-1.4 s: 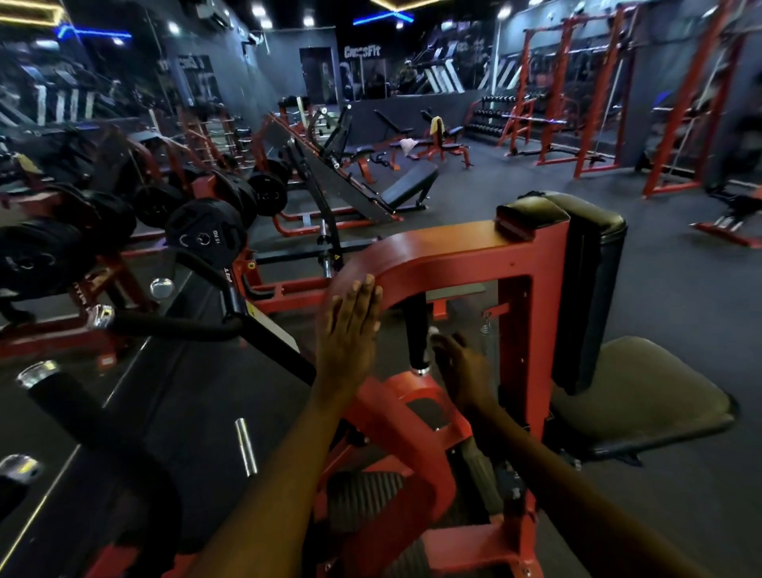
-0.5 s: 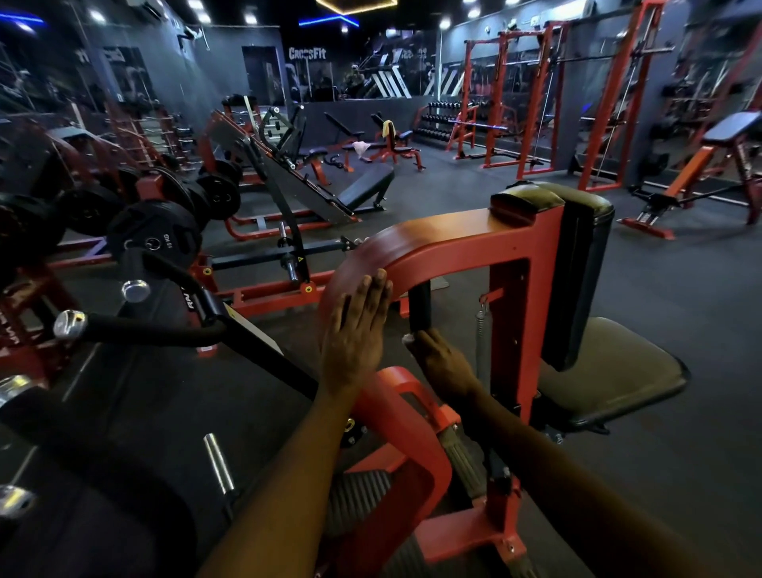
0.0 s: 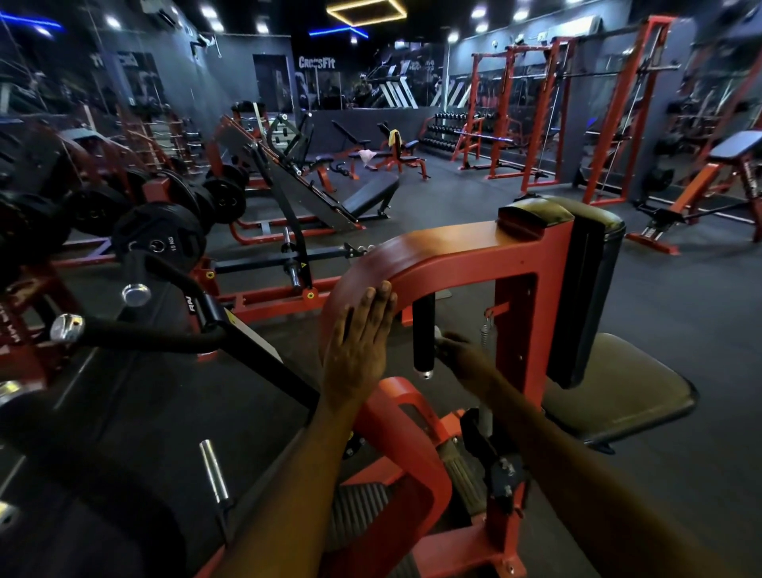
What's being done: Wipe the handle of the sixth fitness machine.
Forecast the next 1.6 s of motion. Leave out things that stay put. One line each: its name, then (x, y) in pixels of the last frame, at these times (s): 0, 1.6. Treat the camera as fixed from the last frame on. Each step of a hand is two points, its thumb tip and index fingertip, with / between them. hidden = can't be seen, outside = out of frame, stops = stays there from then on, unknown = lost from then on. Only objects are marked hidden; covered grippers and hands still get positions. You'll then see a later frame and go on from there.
right hand: (439, 344)/(430, 339) (421, 314)/(417, 314)

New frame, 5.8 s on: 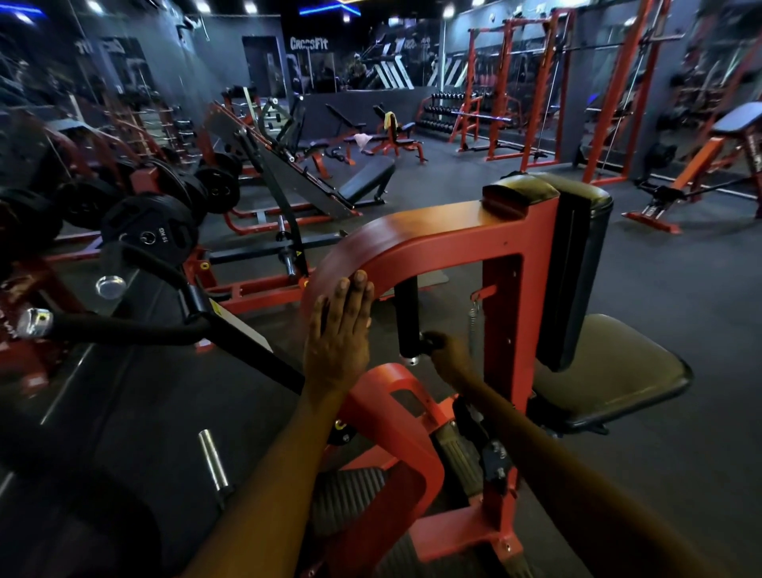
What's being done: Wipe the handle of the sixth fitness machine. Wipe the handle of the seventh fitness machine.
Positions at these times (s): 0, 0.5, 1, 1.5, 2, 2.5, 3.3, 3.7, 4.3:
small crumpled white wipe: hidden hidden (426, 337) (710, 414) outside outside outside (741, 218) (547, 192)

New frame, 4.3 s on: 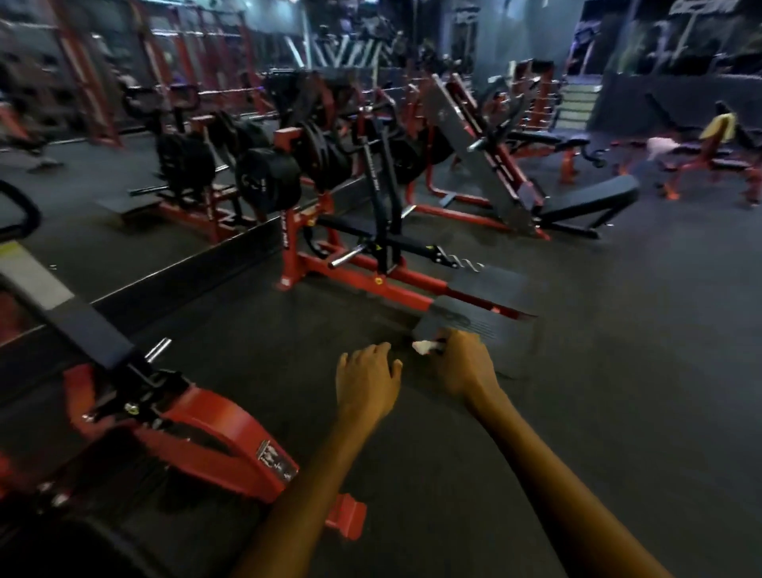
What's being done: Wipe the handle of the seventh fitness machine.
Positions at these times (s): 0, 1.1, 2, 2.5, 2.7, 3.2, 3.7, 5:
small crumpled white wipe: (426, 347) (205, 195) outside outside outside outside outside outside
left hand: (396, 353)/(384, 334) (198, 208)/(186, 211) (3, 216)/outside outside outside outside outside outside
right hand: (430, 345)/(426, 337) (207, 195)/(207, 195) outside outside outside outside outside outside

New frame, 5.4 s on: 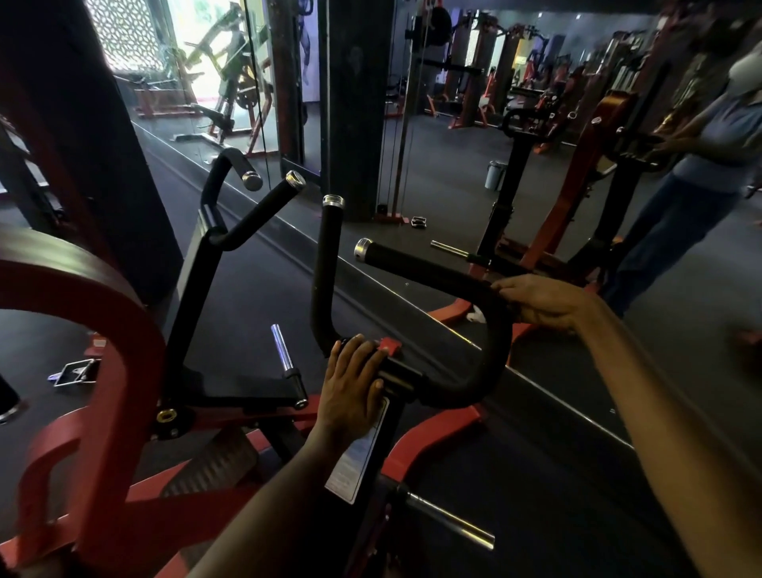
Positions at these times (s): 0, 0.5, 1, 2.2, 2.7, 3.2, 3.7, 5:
small crumpled white wipe: (479, 313) (471, 290) (474, 299) (495, 284) (507, 285) (514, 305) (492, 376) (476, 367)
left hand: (375, 370)/(380, 346) (376, 368)/(381, 346) (376, 369)/(381, 346) (392, 376)/(400, 357) stops
right hand: (490, 285)/(476, 288) (487, 296)/(470, 290) (489, 322)/(473, 311) (499, 294)/(486, 282) (512, 299)/(506, 277) (512, 308)/(500, 291) (497, 386)/(492, 371) (472, 383)/(465, 371)

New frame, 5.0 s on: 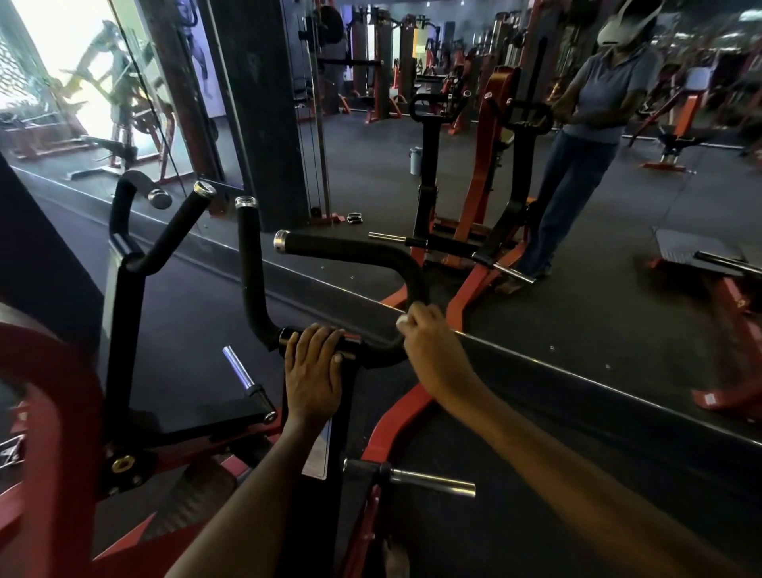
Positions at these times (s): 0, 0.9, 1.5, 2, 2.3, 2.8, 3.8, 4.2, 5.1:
small crumpled white wipe: (404, 322) (428, 294) (395, 346) (366, 352) (368, 362) (370, 376) (431, 295) (409, 266) (376, 374)
right hand: (402, 336)/(395, 329) (425, 296)/(418, 288) (394, 364)/(389, 345) (371, 345)/(367, 337) (359, 337)/(359, 330) (373, 378)/(377, 364) (433, 328)/(428, 314) (423, 286)/(421, 266) (389, 385)/(379, 380)

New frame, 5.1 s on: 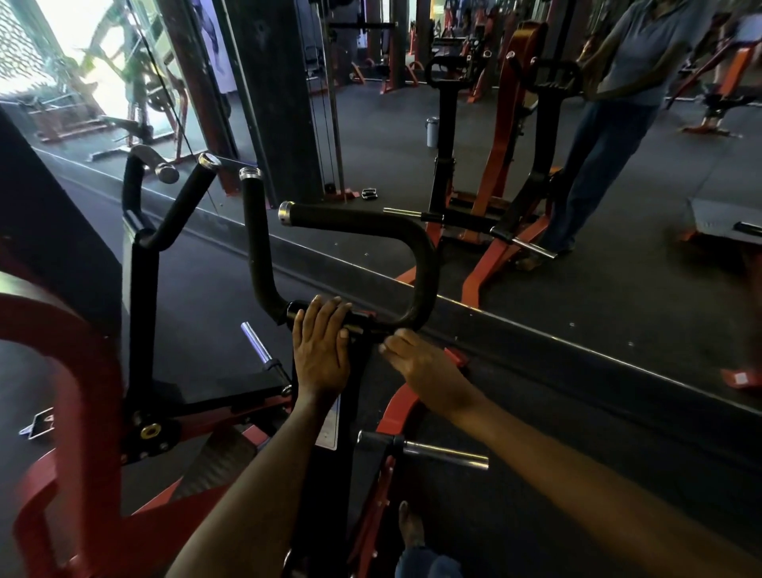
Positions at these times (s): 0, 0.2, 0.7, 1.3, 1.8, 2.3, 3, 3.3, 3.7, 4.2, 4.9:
small crumpled white wipe: (385, 348) (429, 322) (411, 301) (430, 264) (395, 300) (372, 324) (401, 305) (416, 223) (437, 229) (399, 316) (398, 351)
right hand: (397, 359)/(387, 354) (434, 326)/(430, 309) (416, 286)/(414, 283) (429, 268)/(425, 255) (397, 303)/(394, 303) (385, 342)/(376, 335) (412, 310)/(398, 297) (436, 240)/(426, 231) (440, 239)/(434, 227) (403, 335)/(394, 320) (402, 355)/(402, 348)

